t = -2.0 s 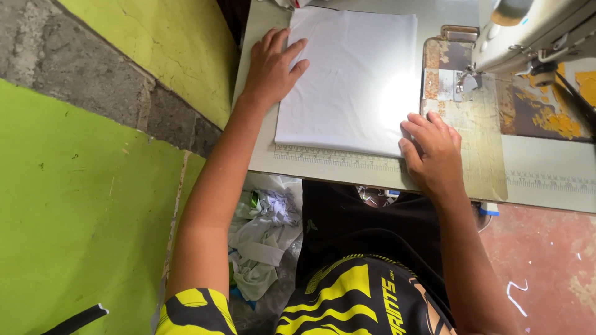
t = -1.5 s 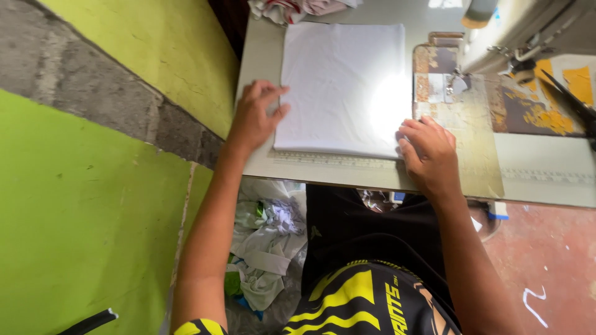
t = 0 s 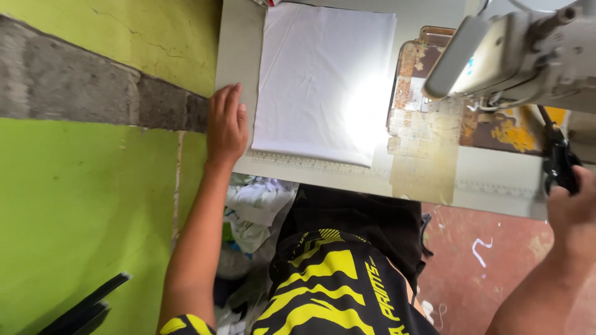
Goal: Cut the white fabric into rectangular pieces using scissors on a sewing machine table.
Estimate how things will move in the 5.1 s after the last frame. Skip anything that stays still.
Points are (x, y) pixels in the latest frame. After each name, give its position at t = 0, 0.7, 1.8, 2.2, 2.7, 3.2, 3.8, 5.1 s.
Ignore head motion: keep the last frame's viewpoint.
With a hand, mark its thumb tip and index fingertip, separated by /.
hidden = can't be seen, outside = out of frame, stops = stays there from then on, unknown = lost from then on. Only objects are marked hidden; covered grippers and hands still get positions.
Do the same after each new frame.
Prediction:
black tailor scissors: (557, 154) (351, 253) (288, 176) (286, 174) (288, 174) (282, 171) (292, 156) (289, 121)
left hand: (241, 104)/(239, 85) (245, 120)/(236, 93) (252, 122)/(234, 92) stops
right hand: (563, 189)/(574, 168) (337, 283)/(342, 283) (274, 208)/(291, 223) (275, 203)/(291, 224) (276, 201)/(291, 226) (270, 203)/(287, 223) (286, 185)/(298, 209) (283, 153)/(299, 182)

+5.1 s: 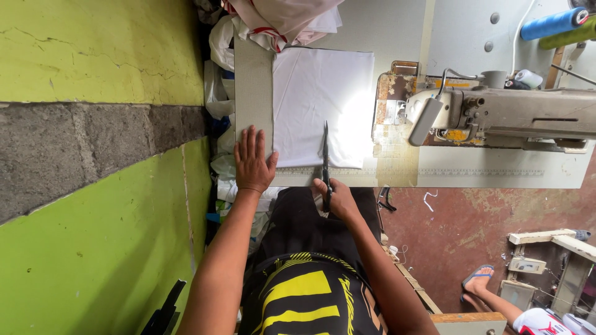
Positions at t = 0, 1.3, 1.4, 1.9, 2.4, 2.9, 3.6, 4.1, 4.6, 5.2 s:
black tailor scissors: (326, 168) (327, 150) (327, 150) (328, 141) (329, 133) (329, 124) (329, 112) (329, 106) (328, 100) (331, 100)
right hand: (312, 180)/(321, 196) (314, 158)/(323, 175) (315, 158)/(323, 173) (315, 147)/(324, 166) (316, 141)/(324, 160) (314, 130)/(325, 152) (315, 119)/(326, 142) (314, 111)/(325, 136) (313, 107)/(325, 130) (319, 107)/(325, 127)

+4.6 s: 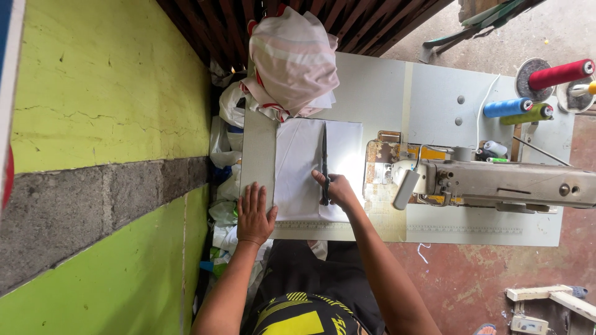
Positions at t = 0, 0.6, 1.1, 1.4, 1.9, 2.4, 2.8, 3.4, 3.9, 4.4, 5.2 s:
black tailor scissors: (324, 165) (327, 165) (348, 193) (348, 193) (364, 194) (366, 201) (369, 246) (357, 195) (380, 256) (366, 222) (344, 274)
wide folded white fabric: (301, 170) (301, 170) (301, 170) (301, 170) (282, 191) (286, 213) (288, 207) (295, 208) (300, 208) (298, 211) (303, 214)
narrow white fabric rectangle: hidden (342, 166) (342, 166) (342, 166) (347, 173) (351, 175) (351, 175) (352, 159) stops
left hand: (278, 207)/(265, 186) (277, 207)/(265, 186) (281, 208)/(265, 187) (291, 191)/(289, 170) (295, 190)/(285, 169) (305, 211)/(307, 191) (312, 206)/(313, 185) unknown
right hand: (311, 171)/(321, 189) (316, 171)/(321, 187) (337, 205)/(342, 216) (341, 202)/(345, 217) (356, 205)/(366, 220) (356, 215)/(363, 228) (358, 261)/(369, 269) (344, 210)/(357, 222) (366, 271)/(373, 279) (353, 241)/(364, 248) (349, 294)/(343, 301)

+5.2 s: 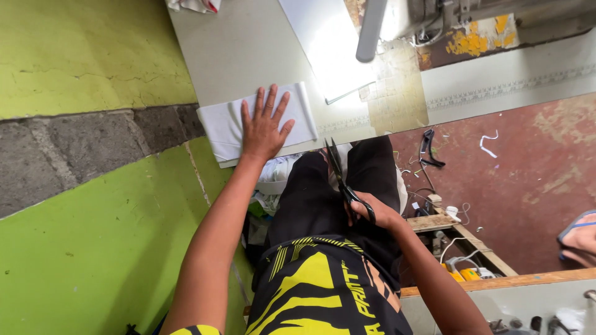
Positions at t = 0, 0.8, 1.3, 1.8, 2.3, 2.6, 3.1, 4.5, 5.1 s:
black tailor scissors: (343, 183) (335, 171) (328, 164) (323, 159) (326, 154) (329, 154) (332, 155) (334, 155) (318, 139)
right hand: (349, 204)/(348, 212) (344, 188)/(338, 196) (337, 180)/(333, 194) (331, 176)/(327, 188) (330, 170)/(331, 185) (334, 173)/(333, 186) (339, 171)/(338, 184) (341, 169)/(342, 183) (321, 152)/(322, 169)

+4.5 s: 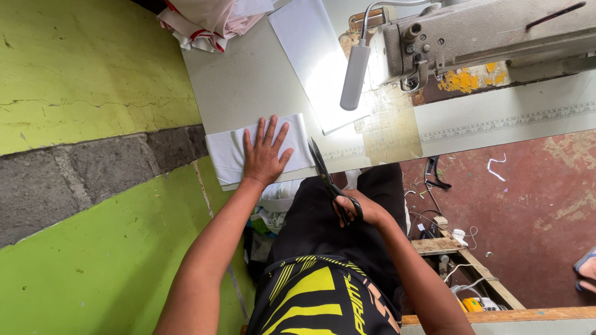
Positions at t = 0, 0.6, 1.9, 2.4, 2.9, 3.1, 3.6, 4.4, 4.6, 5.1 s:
black tailor scissors: (330, 182) (314, 167) (335, 208) (329, 200) (325, 187) (323, 186) (321, 181) (312, 166) (306, 165) (303, 159)
right hand: (335, 196)/(337, 209) (317, 180)/(318, 195) (343, 229)/(340, 235) (333, 217)/(328, 221) (332, 201)/(327, 215) (330, 203)/(327, 214) (326, 193)/(322, 207) (316, 175)/(315, 193) (309, 175)/(310, 192) (306, 168)/(308, 186)

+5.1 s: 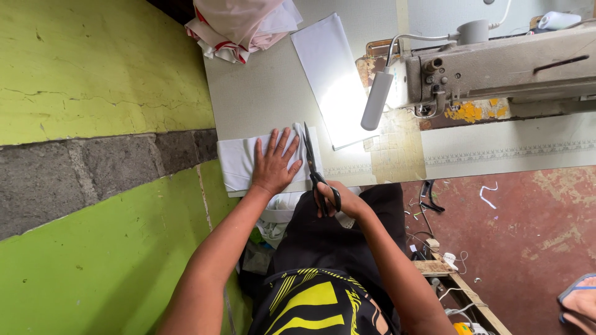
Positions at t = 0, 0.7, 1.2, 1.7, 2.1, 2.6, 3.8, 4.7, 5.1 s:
black tailor scissors: (314, 172) (323, 168) (415, 190) (460, 125) (455, 133) stops
wide folded white fabric: (266, 159) (268, 159) (270, 160) (270, 160) (270, 160) (270, 160) (273, 160) (279, 151) (279, 151)
left hand: (301, 162)/(299, 139) (301, 162)/(299, 138) (302, 162)/(301, 138) (302, 162)/(301, 138) (302, 162)/(301, 139) (301, 163)/(301, 139) (314, 164)/(309, 138) (321, 157)/(319, 130) (324, 160)/(320, 129)
right hand: (316, 181)/(315, 198) (328, 174)/(326, 194) (394, 223)/(405, 220) (430, 150)/(434, 146) (316, 169)/(323, 170) (318, 175)/(322, 181) (352, 131)/(343, 112) (414, 173)/(411, 157) (446, 158)/(450, 146)

